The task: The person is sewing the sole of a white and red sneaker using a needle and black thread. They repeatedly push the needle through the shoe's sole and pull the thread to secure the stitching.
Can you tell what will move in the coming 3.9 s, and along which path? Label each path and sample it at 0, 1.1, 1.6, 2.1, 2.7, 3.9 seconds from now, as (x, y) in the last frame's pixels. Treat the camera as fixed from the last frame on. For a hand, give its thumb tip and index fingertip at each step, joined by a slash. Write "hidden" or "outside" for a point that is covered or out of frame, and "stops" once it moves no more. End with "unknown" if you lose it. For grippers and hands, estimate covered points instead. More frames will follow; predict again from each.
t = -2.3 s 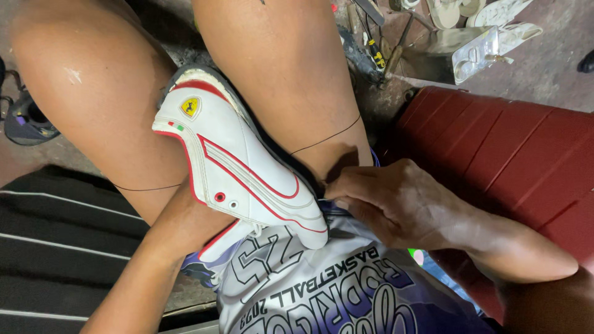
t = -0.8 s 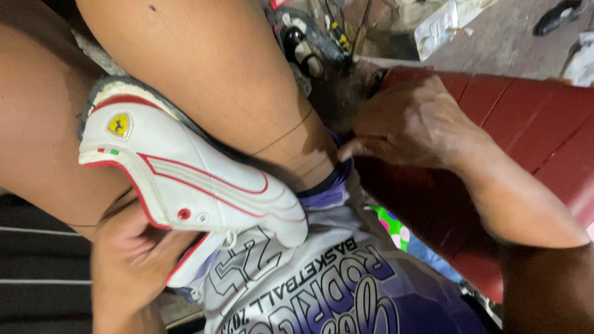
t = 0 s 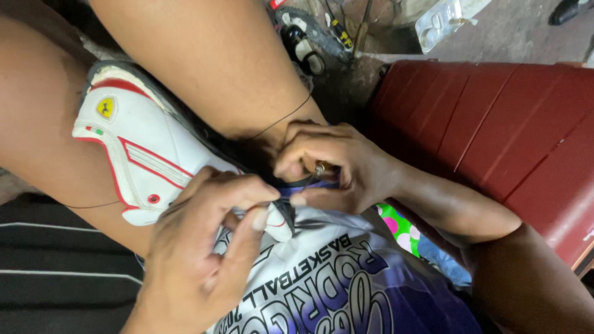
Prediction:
white and red sneaker: (162, 153) (160, 155) (158, 155) (160, 159) (135, 160) (184, 161)
wooden-handled stitching needle: (320, 170) (313, 193) (294, 224) (290, 217) (286, 209) (299, 174)
black thread: (283, 119) (261, 197) (257, 219) (288, 147) (288, 138) (305, 121)
left hand: (261, 216)/(258, 192) (224, 214)/(230, 184) (298, 241)/(275, 155) (291, 234)/(254, 139) (263, 229)/(228, 158) (200, 214)/(196, 197)
right hand: (295, 214)/(284, 184) (304, 217)/(300, 212) (279, 211)/(277, 203) unknown

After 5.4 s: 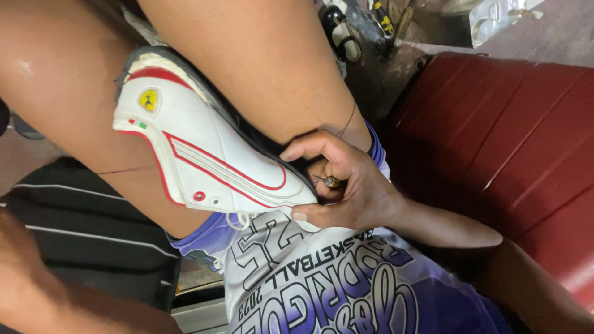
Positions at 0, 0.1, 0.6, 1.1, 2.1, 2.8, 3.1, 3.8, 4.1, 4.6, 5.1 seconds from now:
white and red sneaker: (204, 148) (204, 143) (203, 147) (195, 158) (205, 161) (202, 153) (207, 171) (193, 166) (194, 161) (205, 153) (201, 149)
wooden-handled stitching needle: (329, 182) (330, 180) (329, 179) hidden hidden (333, 180) (365, 106) (287, 231) (286, 226) (297, 207) (290, 198)
black thread: (348, 122) (349, 119) (344, 120) (326, 140) (331, 118) (347, 113) (361, 126) stops
left hand: (100, 173)/(85, 187) (117, 167)/(102, 173) (214, 209)/(216, 175) (219, 206)/(214, 181) (239, 219)/(235, 193) (283, 229)/(268, 202) (261, 261)/(218, 191) (257, 253)/(230, 215) (263, 255)/(249, 223) (279, 233)/(263, 205) (292, 223)/(271, 189)
right hand: (296, 216)/(288, 158) (298, 216)/(289, 157) (300, 216)/(285, 156) (324, 221)/(306, 135) (288, 156)/(302, 169) (333, 146)/(320, 167) (382, 125)/(361, 113) (327, 231)/(302, 220) (331, 228)/(303, 214) (323, 206)/(303, 197) (323, 202)/(302, 191)

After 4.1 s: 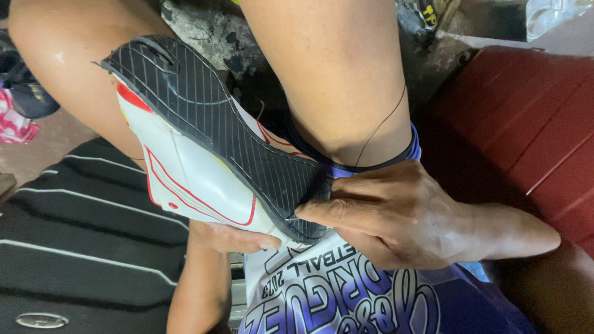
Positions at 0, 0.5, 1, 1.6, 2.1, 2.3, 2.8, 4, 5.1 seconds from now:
white and red sneaker: (213, 148) (219, 142) (214, 136) (209, 132) (209, 139) (232, 158) (276, 149) (235, 151) (228, 153)
wooden-handled stitching needle: (292, 217) (306, 200) (300, 190) (309, 189) (316, 188) (342, 172) (392, 142) hidden hidden
black thread: (381, 125) (381, 125) (381, 125) (381, 125) (381, 125) (381, 125) (223, 187) (153, 168) (151, 177)
left hand: (275, 244)/(263, 212) (290, 224)/(275, 195) (303, 215)/(284, 180) (299, 203)/(290, 187) (277, 226)/(266, 197) (234, 251)/(227, 212) (166, 217)/(160, 205) (249, 191)/(243, 146) (241, 202)/(236, 159)
right hand: (339, 223)/(310, 207) (333, 200)/(312, 190) (332, 196)/(311, 183) (314, 185)/(313, 178) (330, 193)/(316, 185) (343, 178)/(329, 171) (377, 158)/(355, 154) (348, 176)/(326, 169) (335, 175)/(378, 153)

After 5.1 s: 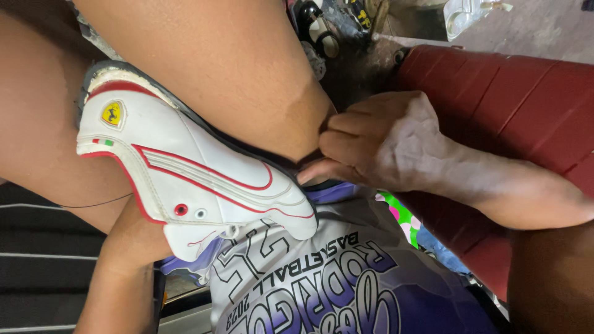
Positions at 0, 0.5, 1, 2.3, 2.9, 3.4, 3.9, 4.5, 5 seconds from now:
white and red sneaker: (190, 167) (184, 177) (174, 164) (165, 151) (189, 166) (184, 167) (190, 164) (184, 163) (182, 168)
wooden-handled stitching needle: hidden hidden (349, 173) hidden (377, 165) (316, 184) (318, 180) (327, 181) hidden
black thread: (97, 203) (319, 162) (296, 174) (315, 140) (325, 142) (330, 119) (334, 115) (318, 132) (89, 198)
left hand: (209, 219)/(199, 174) (137, 226)/(118, 203) (289, 196)/(286, 174) (322, 228)/(278, 101) (147, 219)/(140, 208) (71, 243)/(53, 258) unknown
right hand: (309, 178)/(347, 151) (346, 179)/(393, 147) (332, 239)/(310, 177) (422, 84)/(419, 70) (371, 164)/(346, 136) (278, 223)/(276, 166) (285, 219)/(281, 163) (310, 232)/(291, 138) (319, 187)/(319, 178)

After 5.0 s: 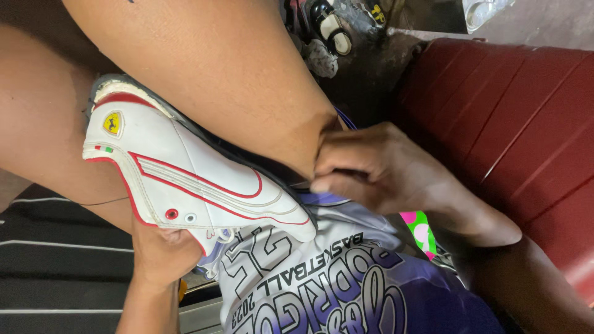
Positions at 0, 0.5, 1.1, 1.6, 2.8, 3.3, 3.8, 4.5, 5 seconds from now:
white and red sneaker: (190, 172) (194, 177) (181, 165) (185, 174) (185, 165) (179, 161) (178, 149) (178, 156) (186, 171)
wooden-handled stitching needle: hidden hidden (307, 188) (276, 214) (274, 206) (264, 197) (271, 194) (278, 191) (295, 189)
black thread: (107, 201) (312, 128) (322, 108) (342, 116) (342, 116) (342, 116) (342, 116) (342, 116) (134, 219)
left hand: (207, 217)/(199, 193) (226, 234)/(216, 206) (261, 227)/(247, 204) (241, 250)/(230, 214) (264, 238)/(247, 214) (271, 233)/(271, 214) (269, 215)/(259, 189) (256, 224)/(246, 202) (55, 233)/(82, 231)
right hand: (317, 189)/(319, 179) (269, 162)/(283, 179) (302, 154)/(291, 183) (316, 197)/(293, 197) (308, 204)/(281, 196) (292, 196)/(273, 193) (278, 194)/(284, 190) (312, 193)/(289, 184) (313, 180)/(296, 181)

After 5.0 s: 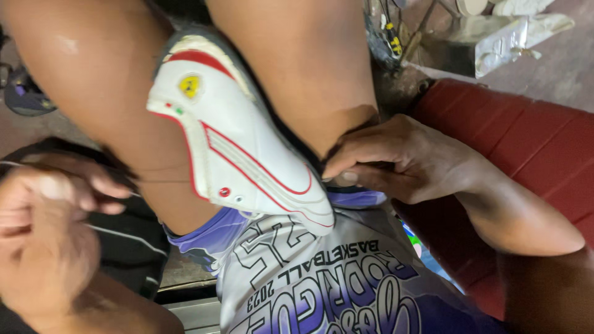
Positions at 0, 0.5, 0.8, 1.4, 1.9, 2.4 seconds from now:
white and red sneaker: (237, 139) (247, 146) (235, 132) (230, 140) (235, 140) (228, 141)
wooden-handled stitching needle: (329, 181) (364, 161) (364, 161) (364, 161) (337, 178) (328, 181)
black thread: (162, 182) (132, 168) (132, 161) (178, 181) (127, 163) (129, 159)
left hand: (77, 180)/(101, 185) (233, 190)/(211, 179) (220, 183)/(208, 177) (152, 160)/(181, 166) (237, 195)/(248, 169) (243, 187)/(238, 144)
right hand: (346, 175)/(330, 174) (332, 192)/(320, 162) (242, 237)/(232, 216) (250, 261)/(247, 236) (352, 183)/(344, 170) (358, 179)/(337, 176)

